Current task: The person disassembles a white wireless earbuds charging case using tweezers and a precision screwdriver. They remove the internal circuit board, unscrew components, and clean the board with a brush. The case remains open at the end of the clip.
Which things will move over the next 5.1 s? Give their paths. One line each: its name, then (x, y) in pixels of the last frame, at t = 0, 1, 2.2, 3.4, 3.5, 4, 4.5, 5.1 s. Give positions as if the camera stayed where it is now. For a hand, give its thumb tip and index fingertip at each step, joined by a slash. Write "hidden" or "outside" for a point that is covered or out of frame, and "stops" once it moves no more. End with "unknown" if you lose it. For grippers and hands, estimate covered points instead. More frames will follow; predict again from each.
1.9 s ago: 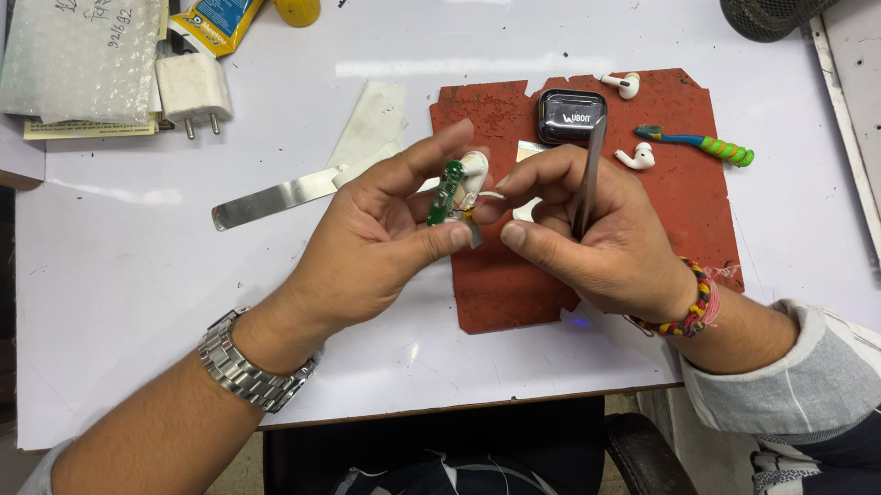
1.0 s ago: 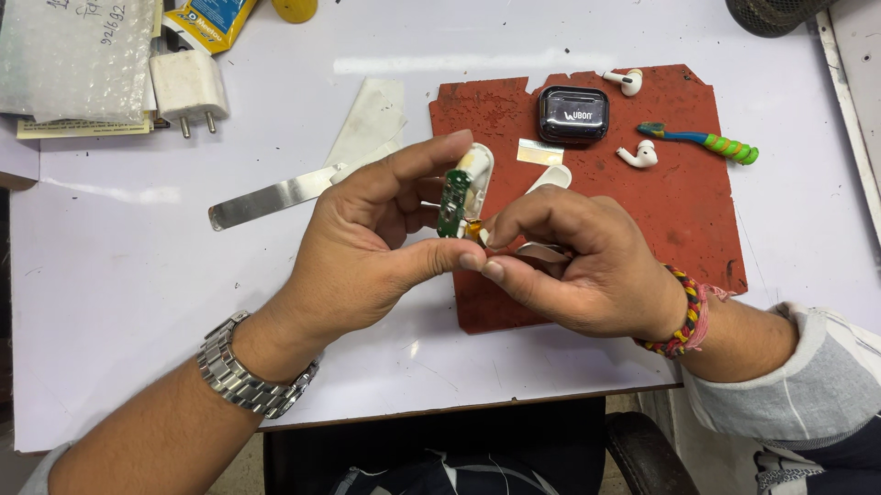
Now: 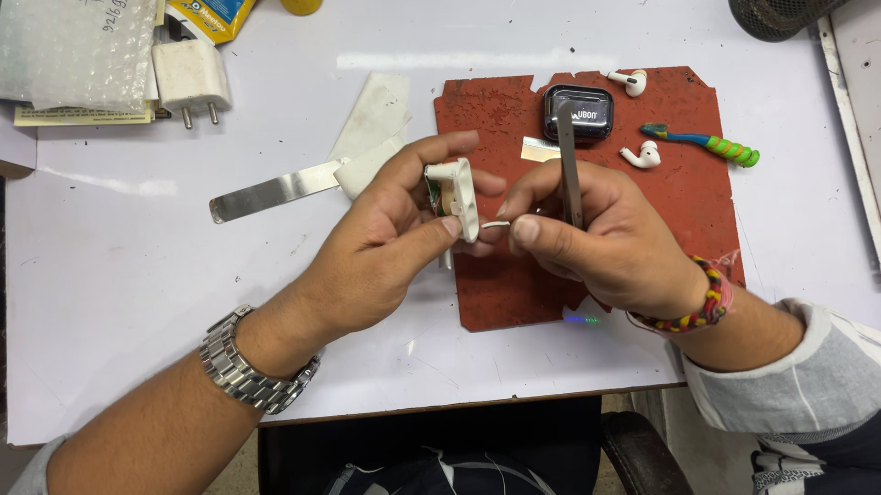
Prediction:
white case insert with green circuit board: (452, 198) (433, 192) (428, 216) (460, 195) (452, 195) (449, 209) (449, 214) (454, 216)
metal tweezers: (569, 168) (538, 184) (543, 179) (627, 142) (634, 141) (597, 202) (588, 210) (625, 214)
left hand: (449, 221)/(473, 134) (426, 227)/(455, 128) (422, 235)/(471, 149) (483, 239)/(477, 141) (479, 236)/(474, 142) (468, 242)/(469, 156) (467, 246)/(472, 165) (478, 241)/(474, 184)
right hand: (527, 226)/(508, 218) (523, 250)/(470, 203) (512, 231)/(489, 200) (647, 131)/(587, 189) (631, 142)/(592, 172) (524, 216)/(541, 215) (521, 218)/(535, 217) (546, 212)/(557, 208)

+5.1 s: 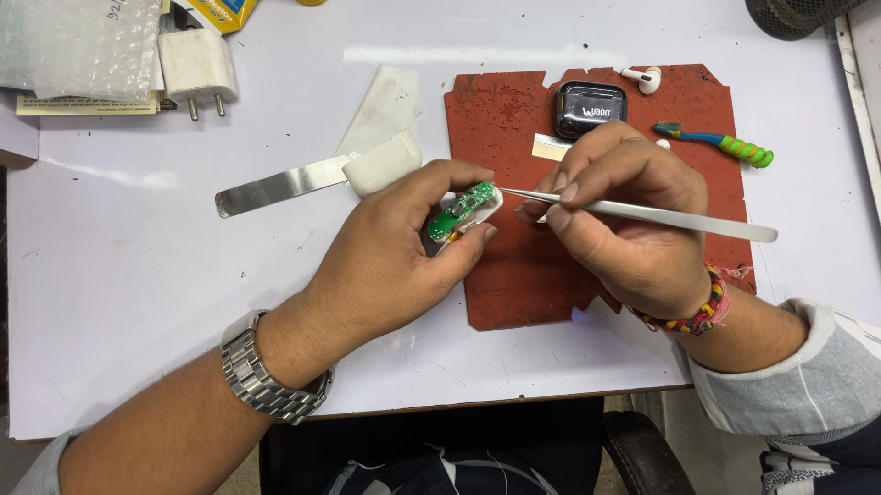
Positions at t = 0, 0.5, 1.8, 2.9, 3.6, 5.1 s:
white case insert with green circuit board: (463, 213) (475, 233) (476, 236) (476, 238) (471, 237) (472, 226)
metal tweezers: (637, 213) (621, 224) (617, 228) (615, 220) (617, 217) (604, 242)
left hand: (486, 239)/(483, 181) (489, 251)/(490, 215) (496, 260)/(487, 235) (495, 259)/(486, 228) (488, 255)/(489, 145) (466, 262)/(497, 128)
right hand: (556, 210)/(568, 206) (541, 229)/(558, 227) (545, 241)/(559, 245) (540, 237)/(556, 239) (542, 236)/(557, 237) (527, 247)/(545, 243)

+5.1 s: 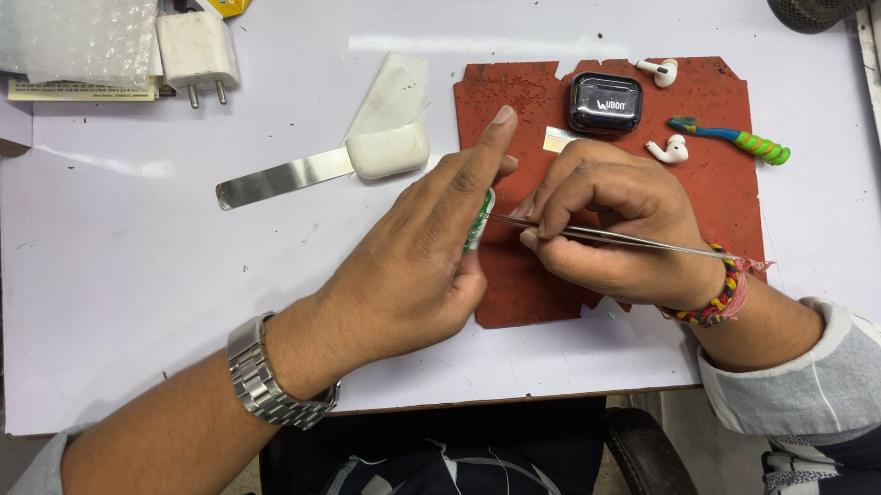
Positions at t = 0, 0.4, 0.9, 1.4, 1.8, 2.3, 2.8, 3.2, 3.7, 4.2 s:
white case insert with green circuit board: (479, 220) (467, 227) (438, 202) (465, 231) (473, 232) (475, 235) (477, 233) (484, 237) (490, 227) (451, 210)
metal tweezers: (614, 238) (615, 237) (609, 236) (627, 243) (617, 246) (614, 247) (664, 232) (703, 184) (629, 239) (783, 94)
white earbuds case outer shell: (387, 150) (387, 150) (361, 138) stops
left hand: (471, 257)/(509, 119) (484, 271)/(512, 141) (463, 252)/(425, 168) (499, 272)/(482, 198) (504, 281)/(490, 198) (502, 281)/(493, 202) (502, 282)/(490, 173) (507, 283)/(499, 192) (500, 255)/(499, 194) (476, 216)/(484, 179)
right hand: (535, 243)/(553, 239) (537, 239)/(552, 237) (532, 239)/(547, 237) (540, 242)/(564, 243) (534, 249)/(556, 248) (537, 251)/(551, 248) (569, 218)/(592, 217) (612, 157)/(641, 141) (554, 199)/(542, 178) (805, 29)/(701, 80)

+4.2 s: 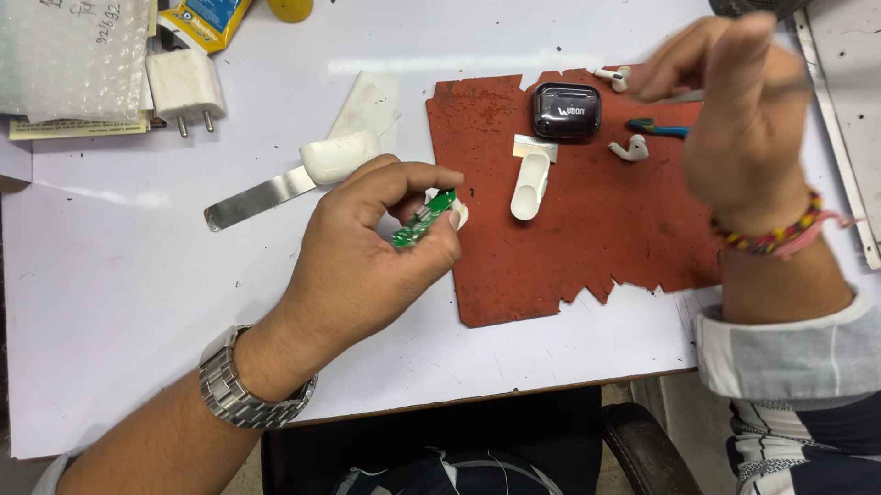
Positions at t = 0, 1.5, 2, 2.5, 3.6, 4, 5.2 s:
white case insert with green circuit board: (428, 220) (447, 217) (435, 229) (429, 201) (442, 219) (439, 224) (445, 232)
metal tweezers: (730, 94) (639, 72) stops
silver precision screwdriver: hidden hidden hidden hidden (533, 225) (528, 231) (520, 243)
left hand: (452, 225)/(458, 189) (463, 225)/(459, 206) (452, 255)/(468, 197) (449, 235)/(460, 167) (446, 242)/(456, 158) (452, 241)/(458, 160) (432, 241)/(451, 159)

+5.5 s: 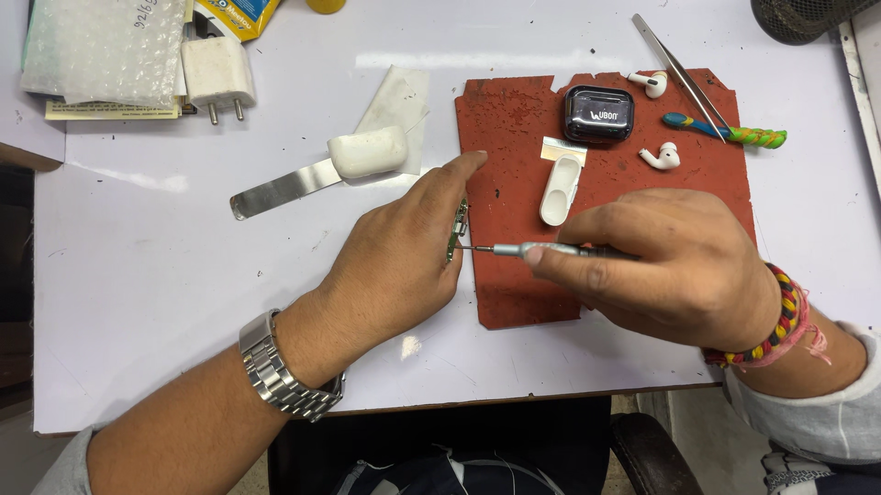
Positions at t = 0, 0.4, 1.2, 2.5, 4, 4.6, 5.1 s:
silver precision screwdriver: (541, 250) (536, 249) (536, 248) (540, 236) (557, 201) (553, 210) (549, 209)
left hand: (449, 241)/(470, 152) (449, 243)/(470, 150) (453, 244)/(468, 147) (463, 240)/(481, 145) (480, 237)/(480, 125) stops
right hand: (557, 267)/(535, 256) (554, 269)/(534, 246) (543, 262)/(533, 233) (550, 252)/(548, 229) (562, 222)/(568, 190) (552, 235)/(555, 196) (559, 234)/(539, 187)

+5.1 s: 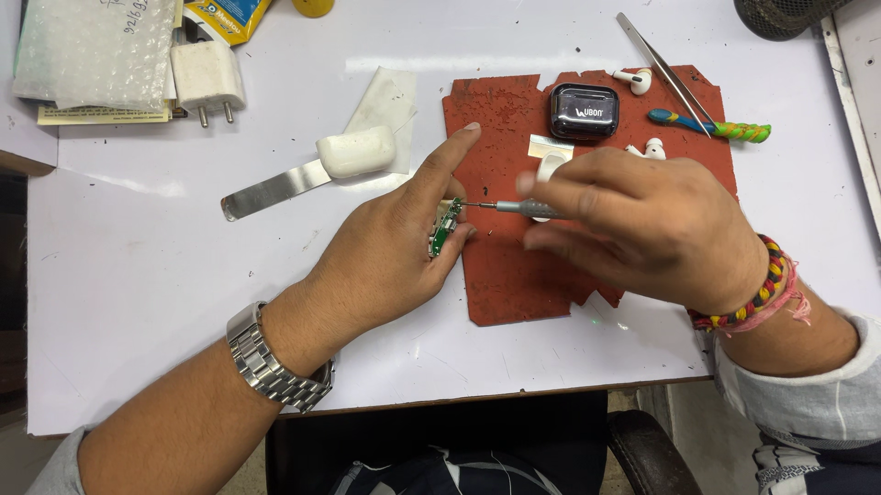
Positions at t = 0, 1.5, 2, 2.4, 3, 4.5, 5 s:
silver precision screwdriver: (540, 208) (537, 211) (533, 211) (534, 215) (534, 212) (533, 214) (554, 224)
left hand: (469, 237)/(469, 127) (470, 240)/(471, 136) (469, 240)/(471, 134) (471, 242)/(477, 138) (473, 242)/(478, 139) (475, 241)/(481, 153) (476, 245)/(487, 207)
right hand: (550, 232)/(529, 186) (533, 237)/(525, 194) (537, 234)/(528, 205) (541, 234)/(540, 208) (539, 235)/(542, 213) (540, 236)/(544, 219) (566, 251)/(567, 229)

